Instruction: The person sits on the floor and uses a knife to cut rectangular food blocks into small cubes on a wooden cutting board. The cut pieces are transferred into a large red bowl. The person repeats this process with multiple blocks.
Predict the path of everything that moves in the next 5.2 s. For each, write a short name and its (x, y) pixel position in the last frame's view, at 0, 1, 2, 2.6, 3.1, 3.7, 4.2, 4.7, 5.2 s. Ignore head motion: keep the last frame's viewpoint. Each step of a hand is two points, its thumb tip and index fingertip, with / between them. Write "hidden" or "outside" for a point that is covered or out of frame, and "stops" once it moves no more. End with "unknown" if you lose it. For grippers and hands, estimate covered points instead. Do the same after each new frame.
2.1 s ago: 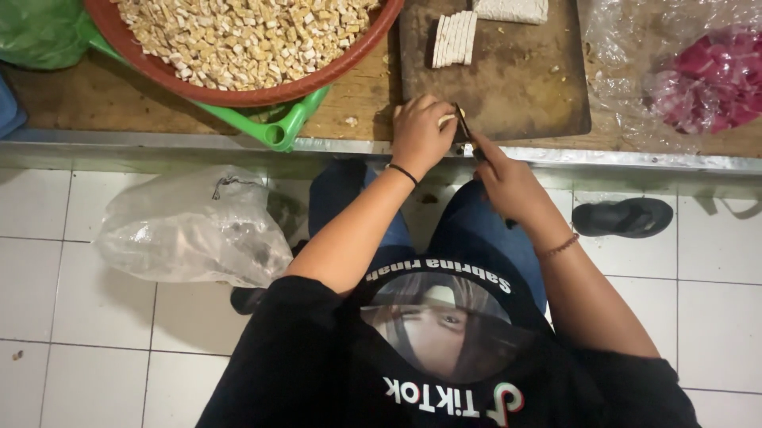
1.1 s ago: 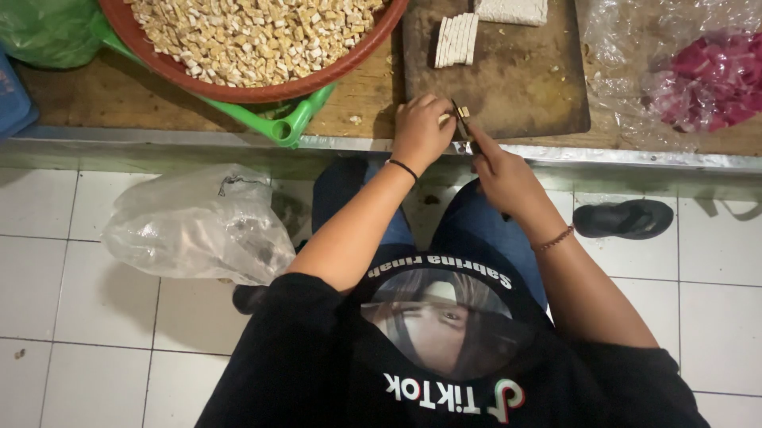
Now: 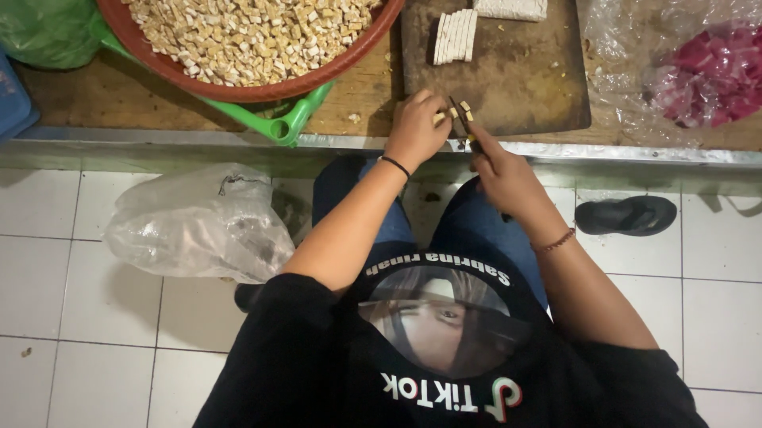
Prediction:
yellow and black utility knife: (472, 140) (484, 136) (482, 128) (470, 129) (478, 134) (480, 119) (485, 103) (513, 107) (495, 106)
thin tempeh strip: (441, 115) (447, 108) (446, 103) (441, 102) (445, 97) (445, 91) (451, 80) (457, 71) (452, 71)
left hand: (447, 117)/(443, 109) (451, 111)/(447, 97) (453, 106)/(447, 88) (448, 102)/(445, 99) (452, 97)/(449, 92) (451, 94)/(447, 87) (458, 79)/(453, 75) (469, 86)/(457, 62) (458, 72)/(456, 63)
right hand: (479, 158)/(473, 124) (492, 154)/(483, 121) (489, 144)/(482, 112) (478, 146)/(467, 113) (490, 154)/(478, 120) (490, 141)/(478, 105) (497, 123)/(481, 84) (522, 131)/(513, 91) (505, 123)/(491, 86)

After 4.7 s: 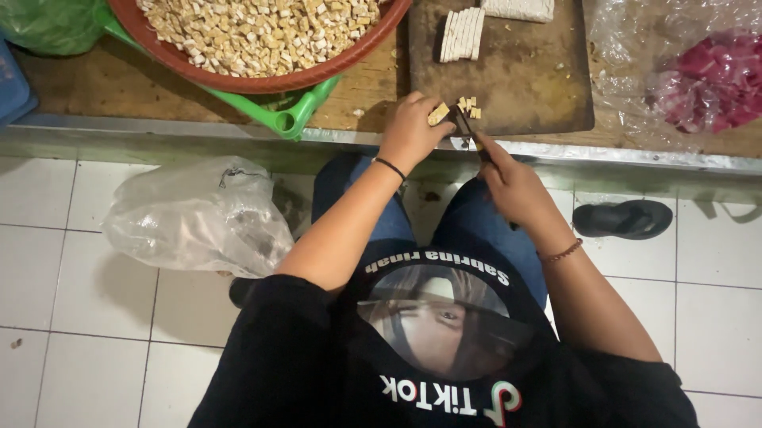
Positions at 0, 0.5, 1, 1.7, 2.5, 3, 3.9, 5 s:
yellow and black utility knife: (480, 147) (466, 146) (469, 142) (476, 139) (460, 145) (464, 141) (457, 148) (530, 57)
handful of tempeh cubes: (470, 107) (470, 107) (470, 107) (470, 107) (470, 107) (470, 107) (470, 107) (453, 77)
left hand: (447, 125)/(438, 105) (438, 114)/(437, 106) (441, 106)/(440, 105) (444, 109)/(440, 94) (437, 115)/(433, 106) (434, 118)/(429, 97) (431, 112)/(427, 102) (456, 93)/(453, 79)
right hand: (486, 168)/(481, 134) (473, 161)/(464, 129) (477, 156)/(466, 123) (481, 156)/(473, 119) (468, 167)/(461, 133) (472, 163)/(466, 127) (465, 167)/(457, 131) (551, 44)/(554, 13)

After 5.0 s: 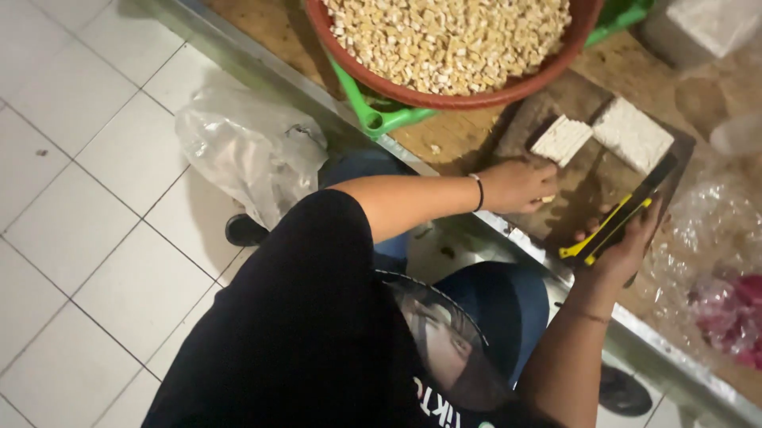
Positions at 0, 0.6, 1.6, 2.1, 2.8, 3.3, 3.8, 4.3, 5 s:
yellow and black utility knife: (617, 218) (612, 221) (603, 222) (595, 227) (593, 220) stops
handful of tempeh cubes: (548, 195) (551, 170) hidden hidden hidden hidden hidden hidden hidden
handful of tempeh cubes: hidden (543, 201) (543, 201) (543, 201) (552, 208) (555, 159) hidden hidden hidden
left hand: (540, 205)/(545, 194) (556, 179)/(556, 170) unknown
right hand: (640, 221)/(657, 198) (629, 224)/(649, 202) (621, 224)/(646, 200) (611, 231)/(634, 210) (606, 229)/(631, 204) stops

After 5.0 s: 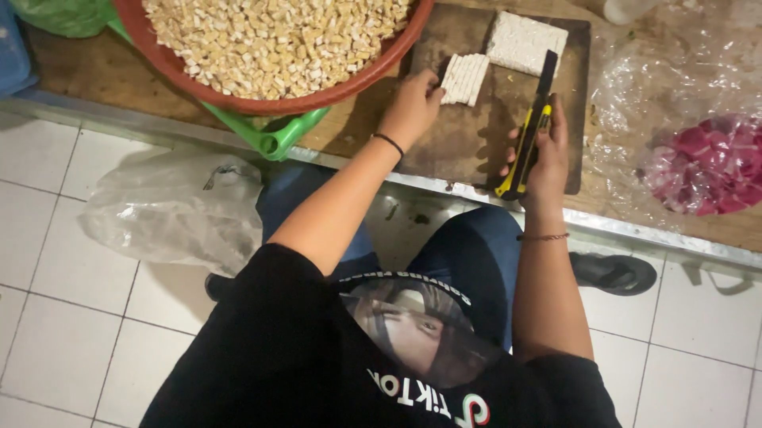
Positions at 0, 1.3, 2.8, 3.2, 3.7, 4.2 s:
yellow and black utility knife: (530, 133) (512, 160) (462, 204) (450, 190) (448, 189) (460, 193)
thin tempeh strip: (448, 77) (434, 143) (436, 152) stops
left hand: (445, 88)/(440, 82) (431, 150)/(429, 133) (440, 159)/(438, 144) (435, 156)/(435, 147) (439, 154)/(435, 149) (437, 159)/(437, 137)
right hand: (542, 134)/(557, 97) (517, 162)/(528, 125) (462, 222)/(464, 189) (449, 203)/(452, 168) (451, 206)/(453, 170) (459, 211)/(465, 176)

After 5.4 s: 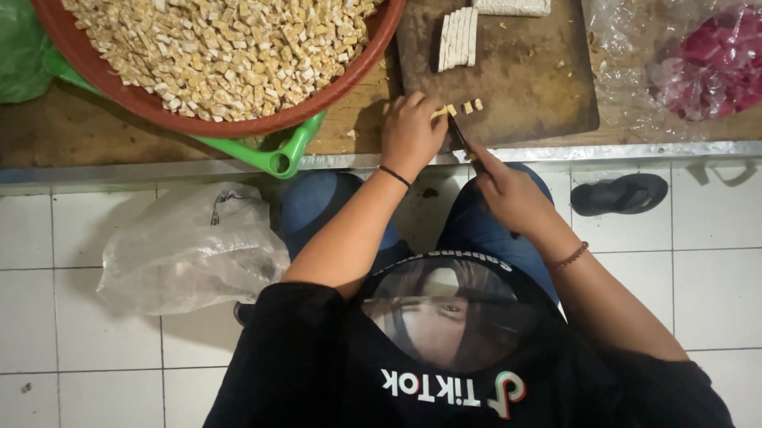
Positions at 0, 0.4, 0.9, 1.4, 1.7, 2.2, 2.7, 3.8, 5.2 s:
yellow and black utility knife: (473, 157) (478, 151) (462, 142) (472, 153) (476, 147) (461, 143) stops
right hand: (482, 176)/(472, 140) (483, 173)/(477, 136) (469, 156)/(457, 118) (482, 174)/(474, 139) (484, 170)/(477, 132) (468, 161)/(459, 126) (476, 172)/(466, 138) (467, 164)/(458, 132) (471, 166)/(460, 133)

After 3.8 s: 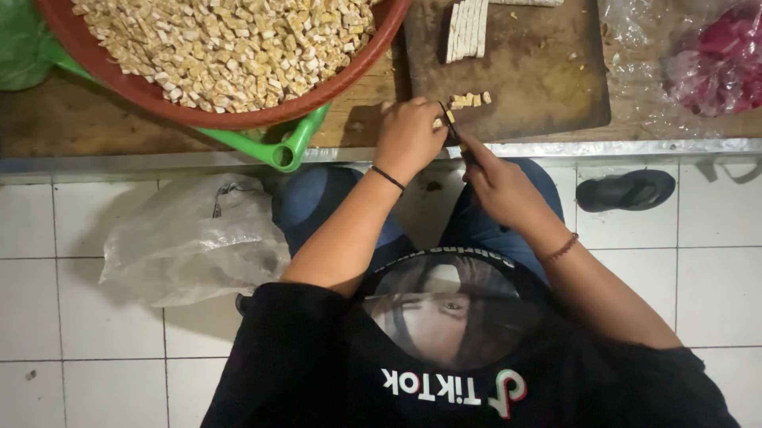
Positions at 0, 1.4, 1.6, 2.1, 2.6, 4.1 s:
yellow and black utility knife: (462, 145) (465, 148) (471, 161) (471, 159) (465, 150) (546, 53)
left hand: (444, 125)/(440, 119) (443, 123)/(440, 118) (443, 122)/(441, 113) (441, 125)/(435, 118) (441, 122)/(436, 119) (474, 102)/(468, 94)
right hand: (471, 167)/(463, 133) (476, 169)/(464, 135) (481, 180)/(470, 145) (480, 180)/(472, 143) (476, 170)/(463, 134) (553, 71)/(551, 37)

